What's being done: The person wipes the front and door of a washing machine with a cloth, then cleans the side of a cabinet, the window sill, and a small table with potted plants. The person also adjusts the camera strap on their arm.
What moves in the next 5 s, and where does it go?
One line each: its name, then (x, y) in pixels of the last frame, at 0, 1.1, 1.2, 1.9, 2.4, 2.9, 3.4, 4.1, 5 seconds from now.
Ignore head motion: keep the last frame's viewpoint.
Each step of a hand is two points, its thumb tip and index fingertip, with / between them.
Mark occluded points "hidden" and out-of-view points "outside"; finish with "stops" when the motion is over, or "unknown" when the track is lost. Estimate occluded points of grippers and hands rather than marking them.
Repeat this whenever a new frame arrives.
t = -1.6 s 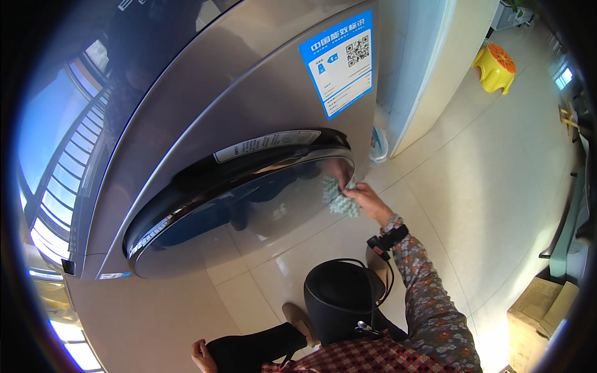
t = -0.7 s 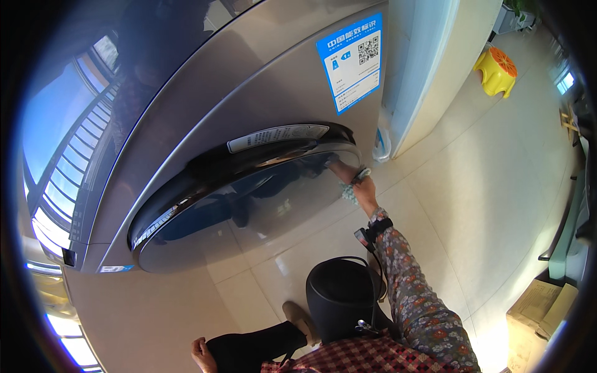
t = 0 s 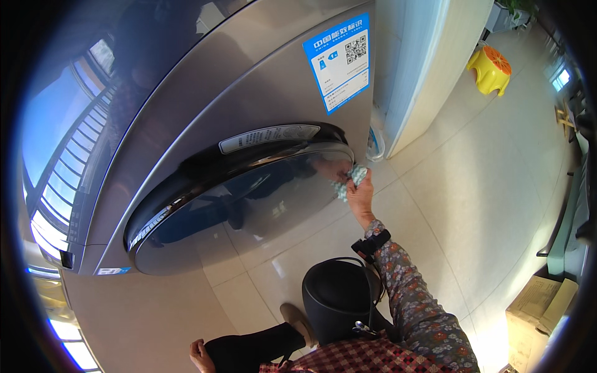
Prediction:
green and white cloth: (350, 183) (346, 186) (346, 185) (362, 155) (309, 132) (363, 128) (236, 137) (299, 89) (220, 156)
left hand: (201, 342)/(201, 341) (201, 340)/(202, 338) (201, 341)/(202, 339) (202, 341)/(202, 338) (210, 338)/(209, 334) (213, 333)/(214, 332) (218, 323)/(218, 322) (220, 320)/(219, 319) (221, 319)/(221, 318)
right hand: (348, 180)/(359, 167) (346, 182)/(353, 170) (346, 179)/(354, 168) (361, 154)/(367, 140) (331, 143)/(315, 117) (371, 141)/(363, 116) (272, 145)/(238, 122) (308, 113)/(304, 71) (244, 171)/(206, 158)

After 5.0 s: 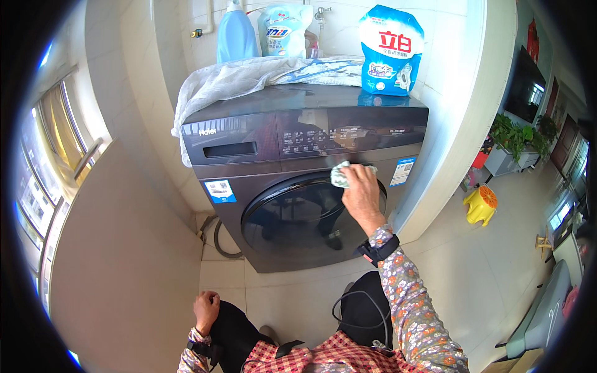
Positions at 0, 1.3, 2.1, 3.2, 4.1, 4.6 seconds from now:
green and white cloth: (347, 174) (275, 242) (277, 182) (240, 231) (272, 264) (289, 270)
left hand: (217, 296)/(216, 297) (269, 254)/(257, 232) (280, 191)/(272, 176) (237, 231)/(230, 228) (267, 262)/(264, 260) (284, 269)/(279, 266)
right hand: (350, 185)/(344, 171) (277, 233)/(269, 231) (303, 236)/(297, 239) (306, 235)/(304, 234) (327, 241)/(326, 238) (319, 251)/(318, 246)

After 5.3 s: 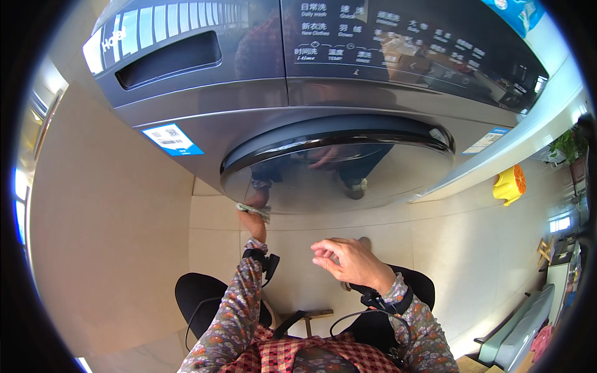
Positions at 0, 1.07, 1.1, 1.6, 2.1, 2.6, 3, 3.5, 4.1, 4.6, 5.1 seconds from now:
green and white cloth: (254, 211) (191, 180) (183, 175) (233, 208) (203, 186) (251, 218) (274, 217) (289, 218) (341, 213) (270, 216) (356, 209)
left hand: (250, 203)/(247, 201) (191, 186)/(190, 175) (180, 179)/(178, 164) (227, 203)/(231, 198) (198, 180)/(205, 167) (247, 210)/(246, 209) (269, 210)/(271, 206) (284, 211)/(289, 209) (336, 216)/(342, 213) (277, 223)/(271, 219) (340, 203)/(346, 204)
right hand: (316, 261)/(317, 248) (302, 248)/(305, 238) (302, 247)/(305, 237) (305, 250)/(309, 240) (298, 251)/(302, 242) (301, 257)/(305, 248) (297, 263)/(301, 253) (299, 273)/(306, 263) (300, 271)/(308, 263) (299, 272)/(306, 264) (310, 247)/(318, 240)

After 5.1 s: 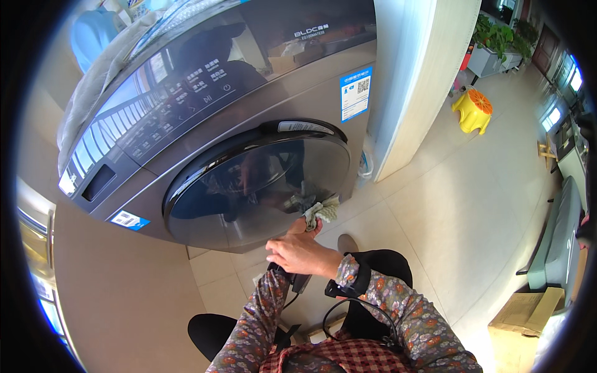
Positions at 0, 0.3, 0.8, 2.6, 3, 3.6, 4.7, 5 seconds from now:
green and white cloth: (322, 211) (276, 225) (265, 247) (293, 210) (293, 186) (220, 232) (306, 153) (336, 174)
left hand: (305, 211)/(310, 210) (280, 237)/(287, 231) (228, 289)/(236, 276) unknown
right hand: (270, 258)/(276, 250) (272, 234)/(274, 222) (261, 239)/(263, 230) (289, 206)/(301, 195) (287, 204)/(295, 177) (223, 246)/(202, 241) (297, 169)/(298, 142) (334, 173)/(350, 155)

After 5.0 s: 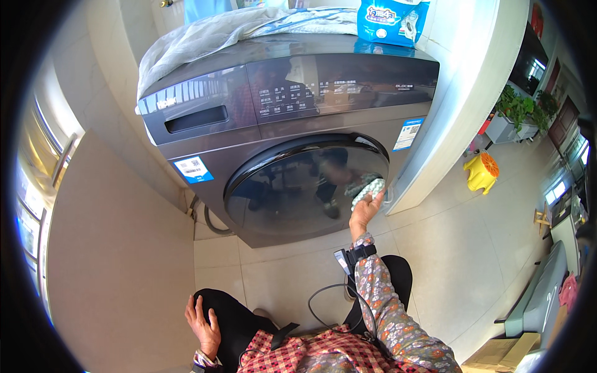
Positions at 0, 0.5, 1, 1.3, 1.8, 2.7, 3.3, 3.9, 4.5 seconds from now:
green and white cloth: (369, 192) (377, 176) (361, 204) (374, 187) (333, 225) (371, 190) (360, 186) (336, 177) (370, 178)
right hand: (368, 191)/(384, 180) (369, 181)/(385, 165) (366, 200)/(373, 198) (370, 189)/(386, 181) (338, 220)/(340, 216) (370, 189)/(380, 181) (348, 199)/(358, 179) (323, 194)/(325, 170) (363, 184)/(379, 166)

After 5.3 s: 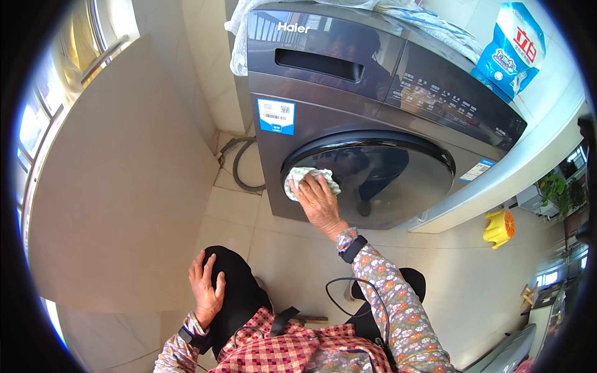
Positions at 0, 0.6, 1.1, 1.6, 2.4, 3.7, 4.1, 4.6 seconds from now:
green and white cloth: (310, 182) (323, 211) (345, 176) (344, 209) (347, 211) (436, 187) (419, 209) (339, 231)
left hand: (221, 276)/(213, 257) (220, 276)/(212, 258) (220, 276)/(212, 258) (221, 275)/(214, 257) (220, 275)/(214, 256) (218, 271)/(212, 253) (219, 270)/(213, 253) (326, 256)/(321, 220)
right hand: (301, 201)/(297, 188) (321, 224)/(314, 213) (337, 188)/(327, 173) (342, 221)/(334, 213) (348, 219)/(341, 209) (439, 187)/(451, 180) (423, 208)/(427, 203) (345, 220)/(343, 208)

